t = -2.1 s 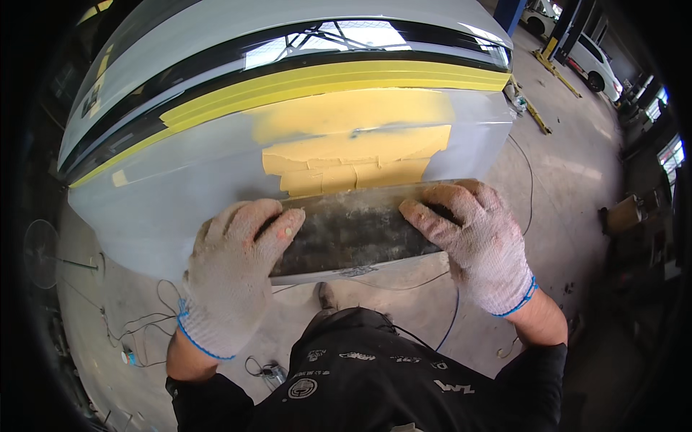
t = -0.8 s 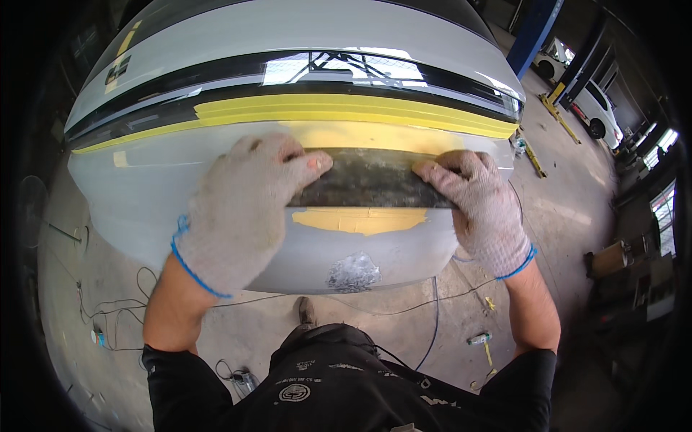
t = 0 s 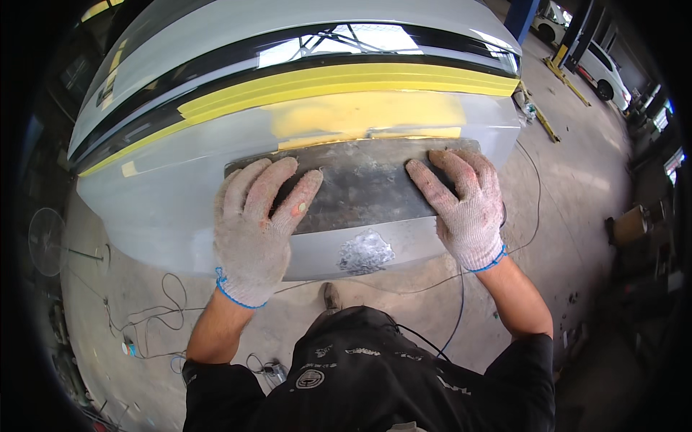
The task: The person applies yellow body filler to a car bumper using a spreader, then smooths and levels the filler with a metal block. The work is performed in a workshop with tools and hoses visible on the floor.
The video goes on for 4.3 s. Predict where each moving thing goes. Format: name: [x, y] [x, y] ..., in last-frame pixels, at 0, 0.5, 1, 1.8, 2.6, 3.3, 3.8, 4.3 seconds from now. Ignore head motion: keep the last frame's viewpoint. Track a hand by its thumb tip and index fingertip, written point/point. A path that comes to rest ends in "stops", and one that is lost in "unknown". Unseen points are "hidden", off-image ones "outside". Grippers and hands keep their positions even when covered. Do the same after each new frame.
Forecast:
wide metal filler spreader blade: [357, 185] [359, 182] [355, 181] [357, 179] [356, 169] [353, 209] [353, 242] [355, 183]
left hand: [275, 206]/[314, 176] [275, 206]/[318, 174] [290, 201]/[318, 176] [278, 203]/[315, 174] [287, 191]/[316, 166] [297, 221]/[309, 207] [312, 251]/[324, 239] [291, 204]/[313, 180]
right hand: [440, 201]/[411, 166] [437, 198]/[406, 167] [432, 193]/[402, 161] [426, 192]/[398, 163] [428, 186]/[398, 154] [408, 213]/[383, 200] [405, 246]/[380, 233] [426, 201]/[401, 169]

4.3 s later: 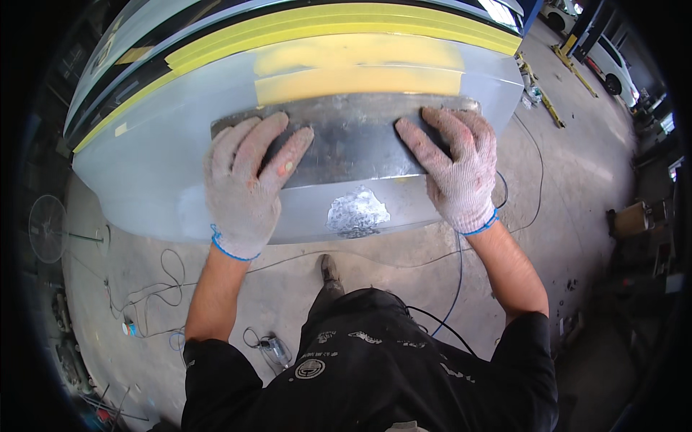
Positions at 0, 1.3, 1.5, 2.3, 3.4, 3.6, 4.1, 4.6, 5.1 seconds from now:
wide metal filler spreader blade: [350, 138] [356, 186] [354, 202] [353, 246] [373, 258] [373, 258] [373, 258] [373, 258] [383, 223]
left hand: [284, 160]/[307, 135] [306, 195]/[315, 184] [312, 208]/[320, 199] [316, 257]/[323, 249] [297, 283]/[304, 271] [284, 324]/[287, 314] [280, 301]/[285, 293] [326, 237]/[321, 229] [337, 229]/[331, 229]
right hand: [426, 162]/[399, 125] [413, 208]/[391, 179] [404, 228]/[385, 196] [402, 257]/[380, 241] [415, 272]/[408, 258] [429, 300]/[425, 290] [418, 333]/[415, 326] [393, 269]/[394, 264] [390, 242]/[391, 242]

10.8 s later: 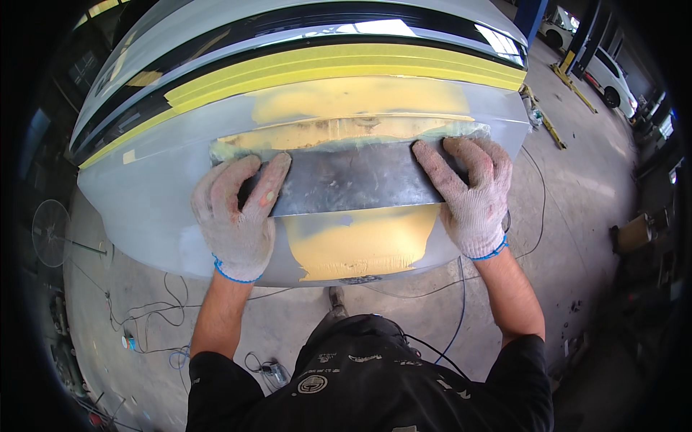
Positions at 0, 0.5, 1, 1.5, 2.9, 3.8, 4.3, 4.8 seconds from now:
wide metal filler spreader blade: [351, 164] [346, 171] [353, 230] [355, 269] [354, 275] [327, 153] [328, 153] [333, 157]
left hand: [247, 199]/[280, 157] [258, 196]/[288, 171] [285, 247]/[307, 229] [295, 281]/[313, 265] [289, 286]/[313, 266] [261, 171]/[277, 150] [253, 176]/[278, 147] [249, 182]/[280, 152]
right hand: [437, 188]/[416, 151] [437, 187]/[408, 158] [419, 236]/[396, 218] [417, 278]/[393, 258] [426, 282]/[396, 261] [415, 170]/[385, 135] [424, 173]/[392, 133] [427, 177]/[394, 137]

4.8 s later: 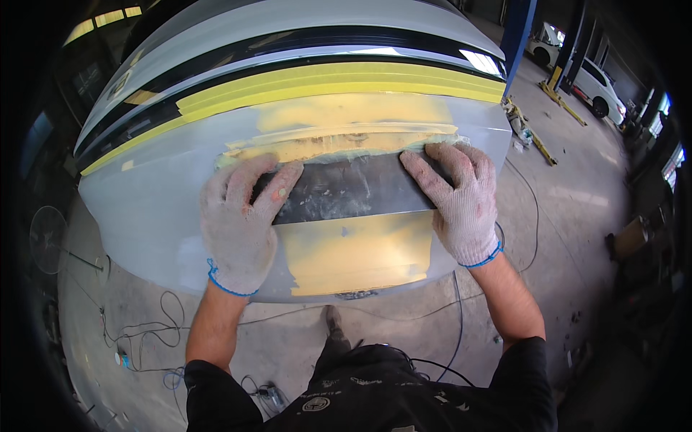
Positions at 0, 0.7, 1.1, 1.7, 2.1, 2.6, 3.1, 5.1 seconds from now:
wide metal filler spreader blade: [348, 176] [348, 167] [344, 185] [354, 258] [360, 291] [372, 328] [351, 179] [361, 246]
left hand: [263, 199]/[297, 170] [257, 193]/[295, 157] [250, 213]/[292, 173] [291, 272]/[312, 249] [299, 306]/[322, 286] [302, 346]/[326, 329] [276, 204]/[300, 178] [298, 258]/[318, 240]
right hand: [434, 196]/[406, 158] [434, 186]/[405, 150] [434, 199]/[404, 168] [420, 263]/[399, 244] [428, 300]/[405, 278] [440, 337]/[419, 312] [441, 195]/[417, 158] [431, 251]/[409, 231]

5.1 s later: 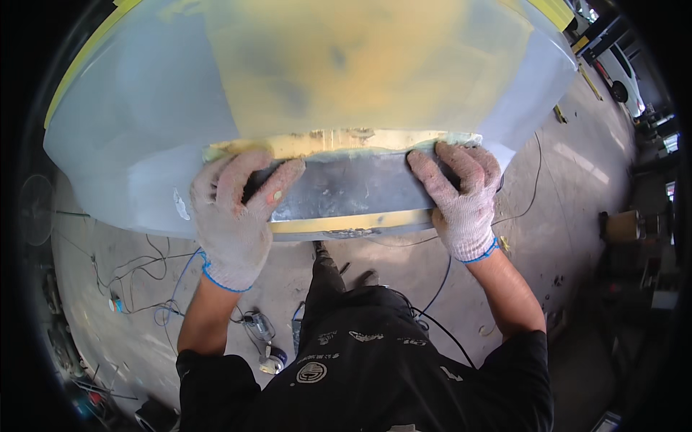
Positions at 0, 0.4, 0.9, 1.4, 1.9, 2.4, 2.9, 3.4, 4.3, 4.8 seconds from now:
wide metal filler spreader blade: [348, 173] [353, 224] [361, 261] [347, 167] [346, 162] [350, 258] [342, 168] [358, 280] [330, 54] [333, 60]
left hand: [270, 185]/[294, 164] [270, 243]/[303, 219] [292, 281]/[309, 262] [280, 179]/[289, 168] [277, 183]/[289, 163] [296, 268]/[303, 256] [257, 194]/[289, 167] [293, 289]/[311, 273] [216, 83]/[251, 41] [248, 85]/[262, 50]
right hand: [431, 187]/[409, 160] [433, 238]/[408, 210] [445, 280]/[419, 255] [425, 197]/[399, 184] [434, 191]/[406, 161] [419, 270]/[395, 252] [448, 196]/[411, 157] [428, 286]/[406, 261] [451, 95]/[419, 37] [448, 101]/[420, 45]

